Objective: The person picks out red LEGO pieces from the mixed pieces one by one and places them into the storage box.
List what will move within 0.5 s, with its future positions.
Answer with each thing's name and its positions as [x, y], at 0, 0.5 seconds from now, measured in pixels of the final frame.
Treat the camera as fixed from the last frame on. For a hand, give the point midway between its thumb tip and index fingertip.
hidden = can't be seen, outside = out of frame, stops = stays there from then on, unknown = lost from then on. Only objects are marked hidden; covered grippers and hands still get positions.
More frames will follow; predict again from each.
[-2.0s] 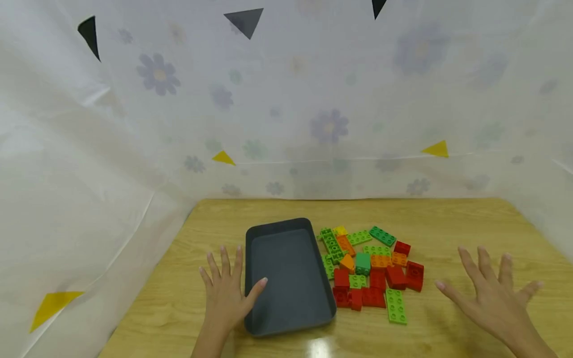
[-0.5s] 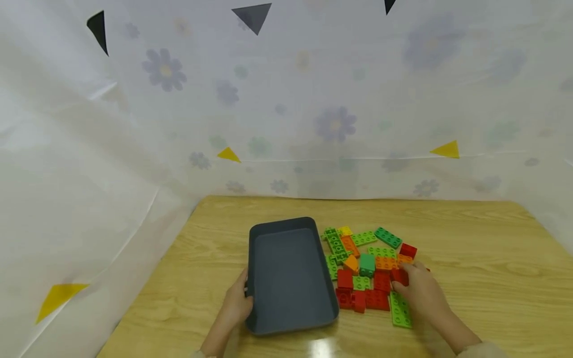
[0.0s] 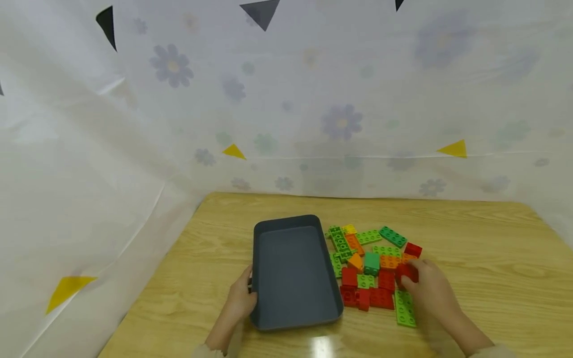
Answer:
red square LEGO brick: [406, 274] [379, 255]
right hand: [407, 271] [381, 253]

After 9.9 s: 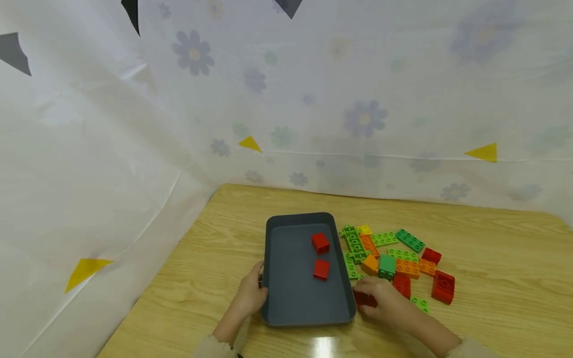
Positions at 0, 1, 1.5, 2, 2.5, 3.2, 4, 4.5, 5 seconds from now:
red square LEGO brick: [362, 297] [365, 285] [347, 280] [332, 286] [327, 296] stops
right hand: [356, 301] [363, 285] [346, 280] [329, 286] [325, 298] [325, 301] [329, 289] [359, 285] [374, 304]

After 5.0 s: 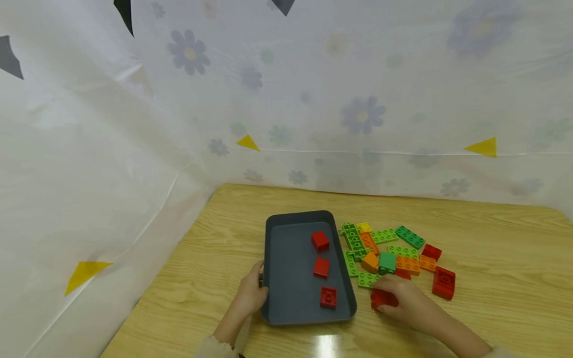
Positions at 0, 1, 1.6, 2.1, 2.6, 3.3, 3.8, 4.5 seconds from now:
small narrow red LEGO brick: [378, 299] [370, 288] [345, 284] [321, 285] [306, 291] [305, 300] stops
right hand: [374, 302] [368, 288] [344, 283] [320, 285] [304, 293] [303, 302] [304, 298] [366, 282]

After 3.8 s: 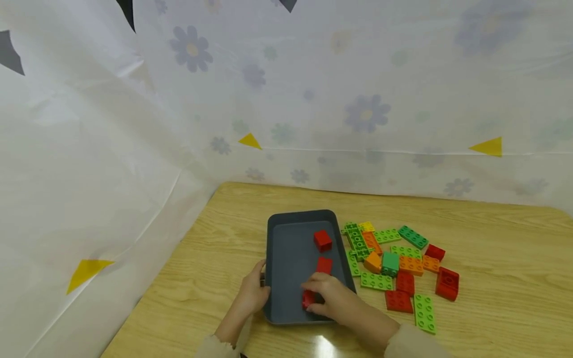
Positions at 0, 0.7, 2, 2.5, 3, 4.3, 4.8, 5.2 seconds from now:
red rectangular LEGO brick: [399, 301] [399, 301] [397, 302] [393, 298] [373, 284] [297, 276] [298, 281] [299, 282]
right hand: [307, 298] [369, 282] [388, 305] [385, 301] [365, 285] [293, 279] [296, 285] [297, 287]

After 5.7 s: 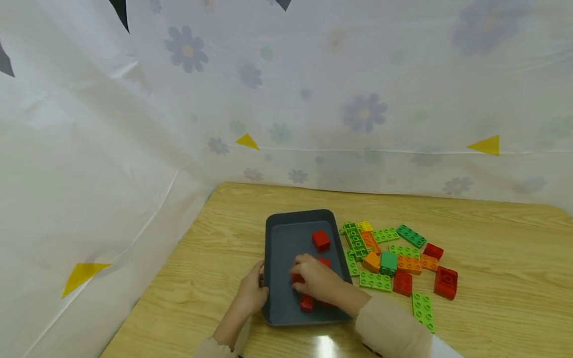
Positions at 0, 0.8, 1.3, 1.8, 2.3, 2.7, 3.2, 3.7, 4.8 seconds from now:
red square LEGO brick: [403, 283] [403, 283] [403, 283] [402, 283] [403, 284] [403, 285] [402, 282] [370, 272] [289, 300]
right hand: [294, 283] [324, 277] [364, 276] [395, 286] [397, 287] [398, 287] [397, 286] [367, 275] [289, 304]

